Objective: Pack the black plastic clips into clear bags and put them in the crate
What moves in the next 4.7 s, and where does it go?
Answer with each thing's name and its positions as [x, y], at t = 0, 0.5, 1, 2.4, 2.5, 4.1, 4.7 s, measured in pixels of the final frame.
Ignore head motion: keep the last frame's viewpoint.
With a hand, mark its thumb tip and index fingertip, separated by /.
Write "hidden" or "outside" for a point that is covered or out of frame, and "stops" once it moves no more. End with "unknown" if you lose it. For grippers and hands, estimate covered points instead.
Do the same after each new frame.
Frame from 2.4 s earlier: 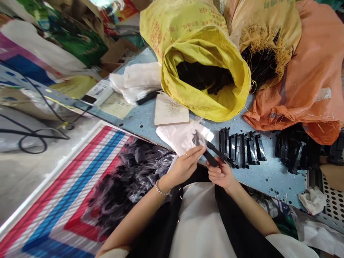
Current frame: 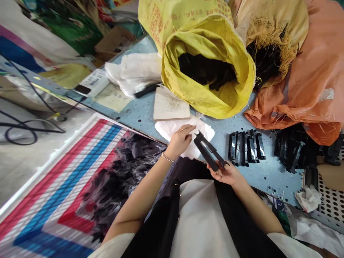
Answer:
pair of black plastic clips: [209, 151] [189, 144] hidden hidden hidden hidden hidden
pair of black plastic clips: [234, 148] [234, 148] [231, 153] [221, 132] [220, 132] hidden hidden
pair of black plastic clips: [247, 148] [247, 148] [247, 148] [247, 148] [247, 148] [247, 149] [230, 136]
clear plastic bag: [197, 135] [190, 141] hidden hidden hidden hidden hidden
clear plastic bag: hidden hidden [193, 136] [202, 136] [202, 136] hidden hidden
left hand: [190, 135]/[196, 128] [191, 174]/[201, 163] [146, 168]/[146, 169] [200, 142]/[200, 133] [201, 141]/[199, 134] [145, 165]/[145, 164] [202, 139]/[198, 141]
right hand: [218, 162]/[212, 163] [204, 163]/[199, 159] [237, 141]/[229, 139] [221, 144]/[221, 148] [219, 140]/[219, 145] [250, 157]/[252, 155] [227, 147]/[227, 147]

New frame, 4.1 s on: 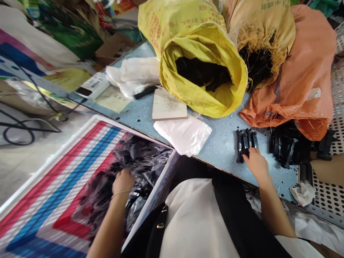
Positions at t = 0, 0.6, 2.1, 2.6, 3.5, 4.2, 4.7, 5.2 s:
pair of black plastic clips: [242, 145] [222, 129] hidden hidden hidden hidden hidden hidden
pair of black plastic clips: [253, 140] [253, 140] [250, 142] [222, 135] [204, 142] hidden hidden hidden
clear plastic bag: hidden hidden [191, 136] [194, 134] [200, 140] hidden hidden hidden
left hand: [143, 164]/[143, 163] [198, 137]/[195, 139] unknown
right hand: [245, 154]/[248, 152] [221, 143]/[223, 143] [249, 148]/[252, 147] [224, 145]/[222, 145] [208, 153]/[207, 155] [212, 119]/[211, 117] [212, 81]/[214, 81] [232, 137]/[228, 134]

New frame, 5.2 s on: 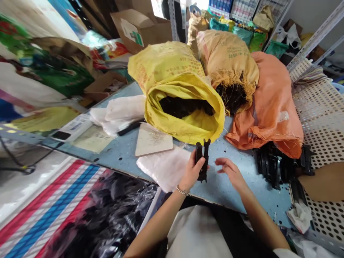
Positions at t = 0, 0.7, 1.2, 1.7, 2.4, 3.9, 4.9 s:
pair of black plastic clips: [202, 160] [206, 168] [200, 154] [208, 162] [221, 176] stops
pair of black plastic clips: hidden hidden hidden hidden [179, 146] [190, 174] [196, 180]
left hand: [204, 158]/[202, 148] [208, 161]/[209, 159] [212, 165]/[200, 150] unknown
right hand: [217, 167]/[214, 163] [213, 169]/[212, 175] [204, 174]/[204, 180] [188, 128]/[187, 128] [209, 155]/[208, 155] [206, 160]/[212, 158] [206, 153]/[207, 164]

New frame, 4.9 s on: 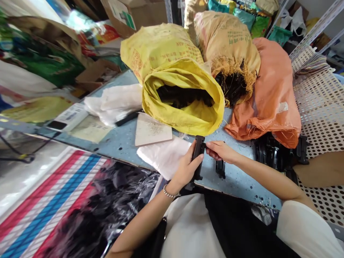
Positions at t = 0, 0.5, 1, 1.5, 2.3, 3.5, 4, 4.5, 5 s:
pair of black plastic clips: [198, 158] [198, 151] [220, 165] stops
pair of black plastic clips: hidden hidden hidden [201, 145] [196, 152] [210, 163] stops
pair of black plastic clips: hidden hidden hidden hidden hidden [199, 125] [202, 133] [195, 148] [200, 152]
left hand: [202, 154]/[199, 140] [201, 147]/[202, 143] [209, 153]/[208, 144] [204, 139]/[204, 141] [200, 145]/[192, 141] [191, 125]/[203, 128] [204, 132]/[207, 129] [196, 136]/[201, 142] [203, 149]/[200, 145]
right hand: [206, 142]/[207, 153] [200, 157]/[205, 162] [205, 98]/[202, 99] [211, 145]/[209, 140] [200, 164]/[203, 170] [216, 146]/[216, 139] [223, 142]/[215, 143] [202, 145]/[203, 151] [210, 158]/[210, 162]

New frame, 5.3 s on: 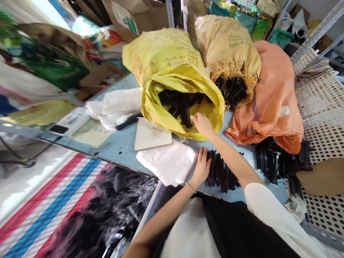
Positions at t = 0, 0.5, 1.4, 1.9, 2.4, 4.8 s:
pair of black plastic clips: [237, 171] [237, 171] [237, 171] [241, 167] [228, 179] [228, 179]
pair of black plastic clips: [228, 174] [228, 174] [228, 174] [230, 161] [230, 168] [230, 168]
pair of black plastic clips: [219, 171] [219, 171] [219, 171] [224, 161] [220, 157] [220, 157]
pair of black plastic clips: [211, 167] [211, 167] [211, 167] [217, 159] [214, 155] [206, 167]
pair of black plastic clips: [185, 114] [190, 146] [203, 166] [202, 175] [208, 158] hidden
left hand: [213, 159]/[209, 150] [189, 142]/[193, 139] [206, 163]/[204, 162] [208, 164]/[211, 171] [183, 166]/[182, 168] [109, 208]/[106, 212]
right hand: [192, 118]/[194, 120] [202, 145]/[201, 155] [213, 178]/[211, 180] [229, 167]/[227, 154] [213, 166]/[209, 165] [213, 157]/[208, 158]

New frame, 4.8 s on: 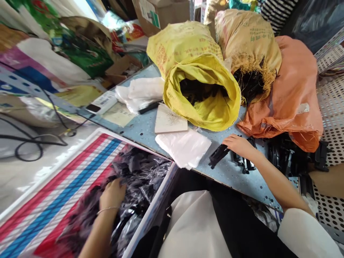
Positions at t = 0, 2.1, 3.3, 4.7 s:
pair of black plastic clips: [241, 159] [241, 159] [241, 159] [247, 155]
pair of black plastic clips: [235, 156] [237, 150] [220, 146] hidden
right hand: [226, 146]/[221, 146] [237, 142]/[232, 140] [218, 159]/[217, 162] [249, 165]/[247, 161]

